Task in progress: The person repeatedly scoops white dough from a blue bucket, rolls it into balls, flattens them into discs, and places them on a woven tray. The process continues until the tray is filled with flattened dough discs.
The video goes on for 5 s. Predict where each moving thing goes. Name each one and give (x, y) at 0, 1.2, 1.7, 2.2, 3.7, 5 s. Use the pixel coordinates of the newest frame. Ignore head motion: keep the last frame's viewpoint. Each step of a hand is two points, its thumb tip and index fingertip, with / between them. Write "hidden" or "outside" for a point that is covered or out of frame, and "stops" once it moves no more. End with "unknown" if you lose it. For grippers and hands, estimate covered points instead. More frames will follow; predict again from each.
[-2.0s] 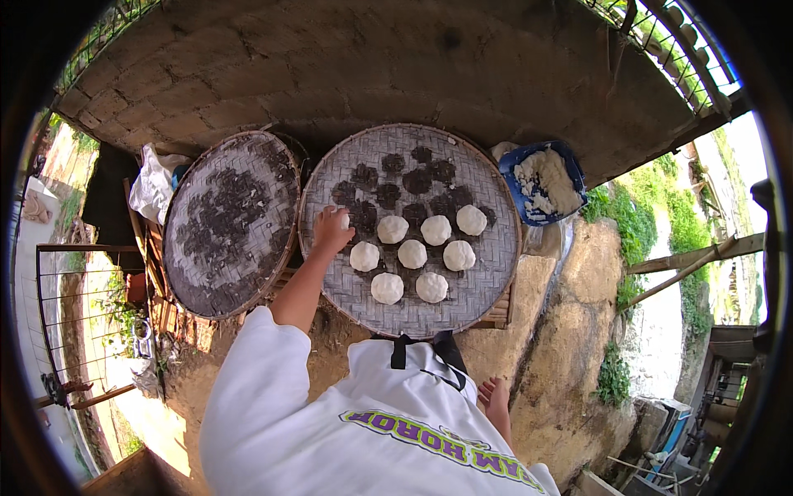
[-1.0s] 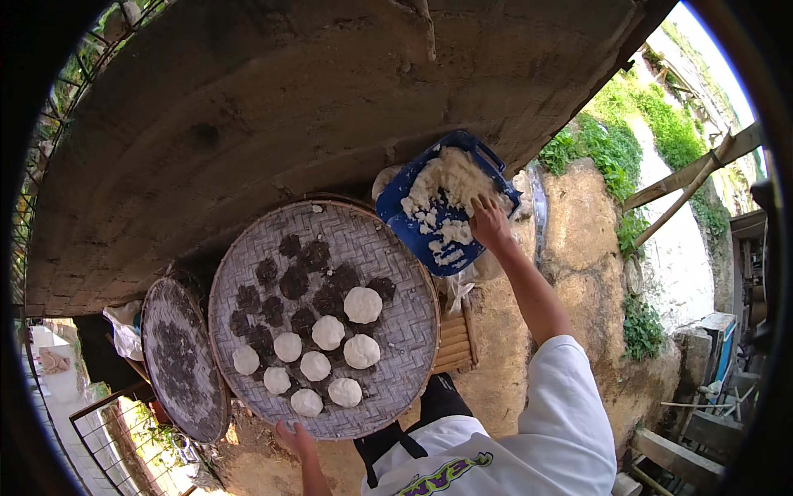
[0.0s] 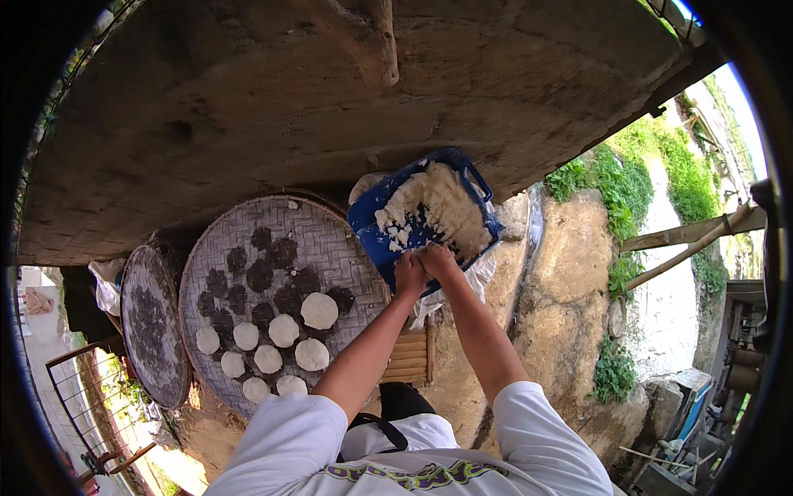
white dough ball: (423, 257) (437, 225) (439, 231) (436, 234) (287, 416) (247, 438)
left hand: (419, 254)/(415, 252) (427, 215)/(442, 214) (417, 201)/(445, 195) (405, 208)/(432, 206) (234, 383)/(274, 365) (194, 395)/(231, 384)
right hand: (421, 249)/(428, 250) (429, 240)/(450, 215) (434, 211)/(446, 187) (475, 221)/(469, 209) (281, 413)/(276, 373) (251, 458)/(232, 424)

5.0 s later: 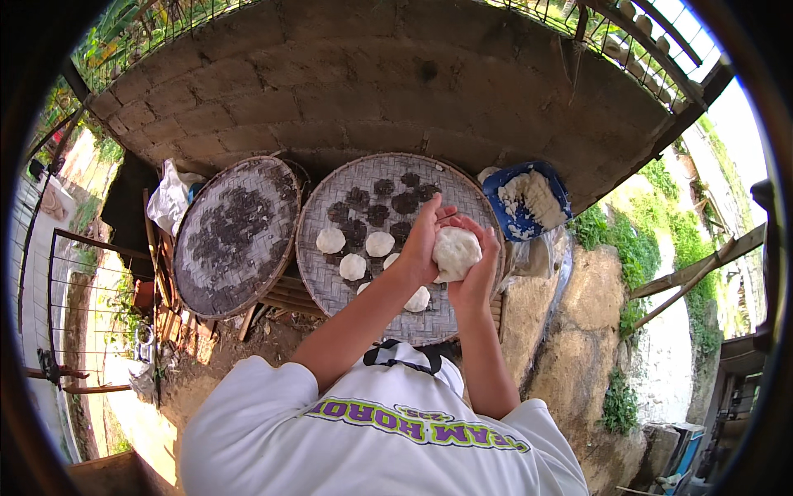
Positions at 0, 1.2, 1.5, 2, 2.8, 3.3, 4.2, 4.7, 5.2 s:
white dough ball: (456, 253) (444, 264) (431, 277) (433, 270) (393, 242) (390, 230) (370, 227) (372, 238) (362, 256)
left hand: (429, 198)/(454, 208) (421, 216)/(451, 220) (415, 234)/(448, 240) (401, 246)/(432, 242) (382, 203)/(415, 209) (382, 204)/(396, 205) (357, 195)/(383, 207) (358, 203)/(381, 216) (360, 236)/(369, 243)
right hand: (494, 237)/(466, 223) (481, 252)/(468, 228) (472, 272)/(460, 246) (458, 265)/(449, 243) (410, 220)/(409, 204) (422, 219)/(409, 211) (396, 207)/(385, 202) (399, 219)/(383, 217) (379, 244)/(373, 245)

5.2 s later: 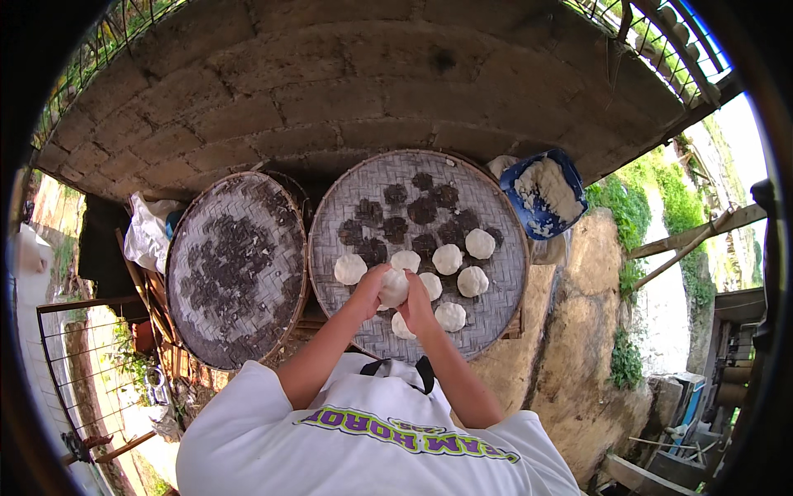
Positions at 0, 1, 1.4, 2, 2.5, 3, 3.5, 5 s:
white dough ball: (393, 288) (390, 230) stops
white dough ball: hidden hidden hidden hidden hidden hidden (532, 222) (547, 206)
left hand: (386, 263)/(394, 267) (408, 230)/(403, 213) (399, 260)/(390, 243) (397, 322)/(382, 310) (418, 309)/(407, 292) (439, 294)/(431, 276) (488, 255)/(486, 243) (542, 187)/(542, 191)
right hand: (409, 271)/(400, 270) (484, 277)/(472, 278) (534, 208)/(541, 202) (518, 186)/(534, 164) (519, 189)/(523, 179) (523, 215)/(526, 203) (536, 208)/(534, 207) (561, 202)/(553, 196)

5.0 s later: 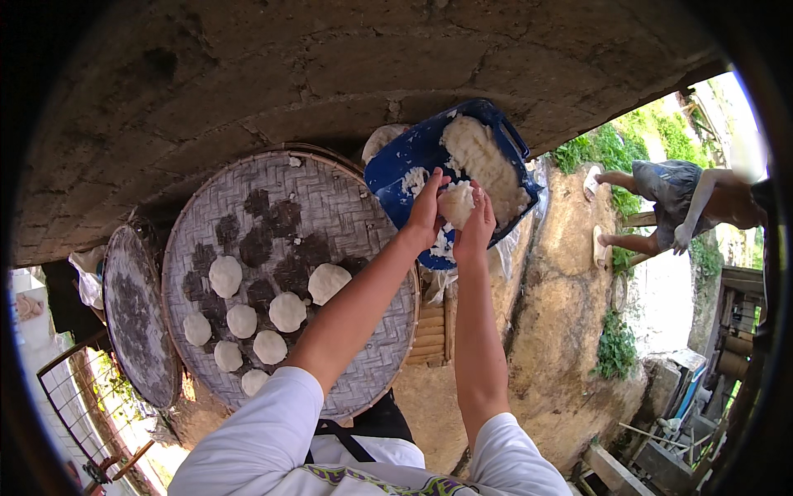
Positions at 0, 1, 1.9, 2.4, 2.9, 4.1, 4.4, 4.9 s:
white dough ball: (456, 205) (334, 298) (212, 421) (194, 418) (201, 426) (206, 411) (205, 403) (216, 402)
left hand: (441, 176)/(448, 179) (314, 262)/(338, 266) (183, 372)/(226, 364) (172, 375)/(203, 382) (214, 450)/(196, 437) (161, 385)/(199, 370) (154, 360)/(194, 348) (155, 364)/(183, 336)
right hand: (482, 196)/(472, 184) (384, 296)/(339, 275) (165, 415)/(174, 357) (181, 424)/(184, 397) (214, 404)/(184, 389) (211, 421)/(222, 381) (192, 404)/(187, 365) (222, 390)/(198, 365)

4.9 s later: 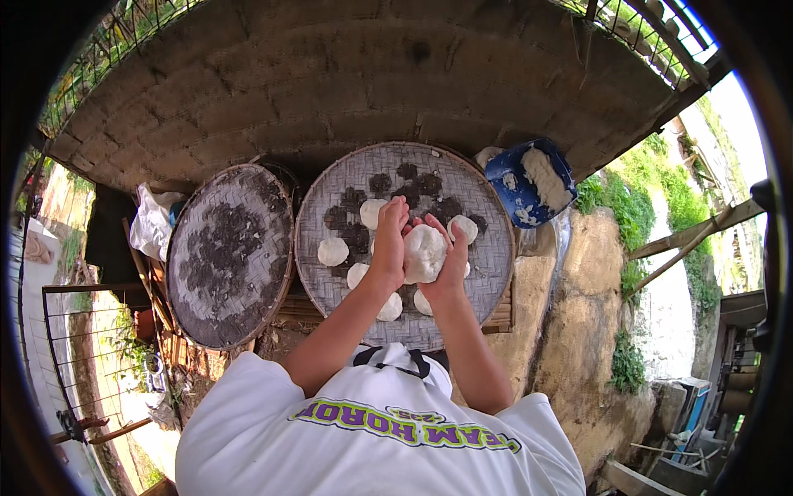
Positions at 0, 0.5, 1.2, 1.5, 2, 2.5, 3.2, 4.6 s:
white dough ball: (423, 253) (425, 249) (424, 257) (417, 255) (412, 256) (412, 260) (413, 265) (415, 205)
left hand: (391, 204)/(402, 204) (378, 200)/(400, 197) (393, 200)/(424, 207) (390, 210)/(429, 212) (389, 209)/(433, 216) (384, 220)/(425, 223) (384, 227)/(418, 232) (406, 202)/(398, 207)
right hand: (455, 226)/(425, 217) (459, 229)/(431, 216) (464, 231)/(438, 209) (469, 244)/(448, 214) (441, 241)/(417, 216) (450, 245)/(436, 219) (453, 251)/(435, 232) (445, 185)/(441, 187)

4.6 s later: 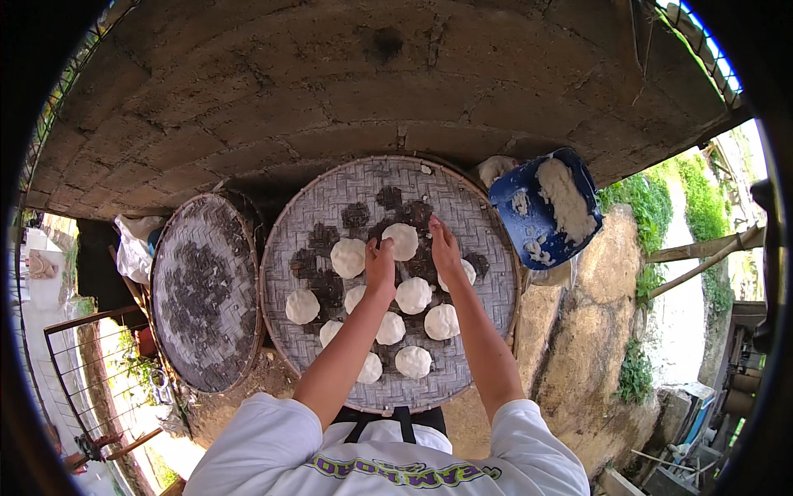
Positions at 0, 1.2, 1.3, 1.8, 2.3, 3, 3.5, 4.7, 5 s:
white dough ball: hidden (543, 213) (544, 212) (545, 235) (537, 236) (575, 218) (554, 222) (496, 289) (470, 316)
left hand: (387, 241)/(379, 241) (417, 308)/(414, 297) (462, 272)/(462, 263) (535, 247)/(526, 240) (538, 233)/(529, 232) (581, 223)/(580, 206) (543, 194)/(559, 199) (477, 262)/(484, 253) (447, 280)/(462, 266)
right hand: (435, 221)/(433, 216) (543, 198)/(542, 190) (539, 196)/(540, 189) (547, 215)/(546, 216) (540, 232)/(541, 237) (586, 214)/(571, 204) (582, 214)/(573, 202) (533, 282)/(506, 268) (506, 299)/(479, 275)

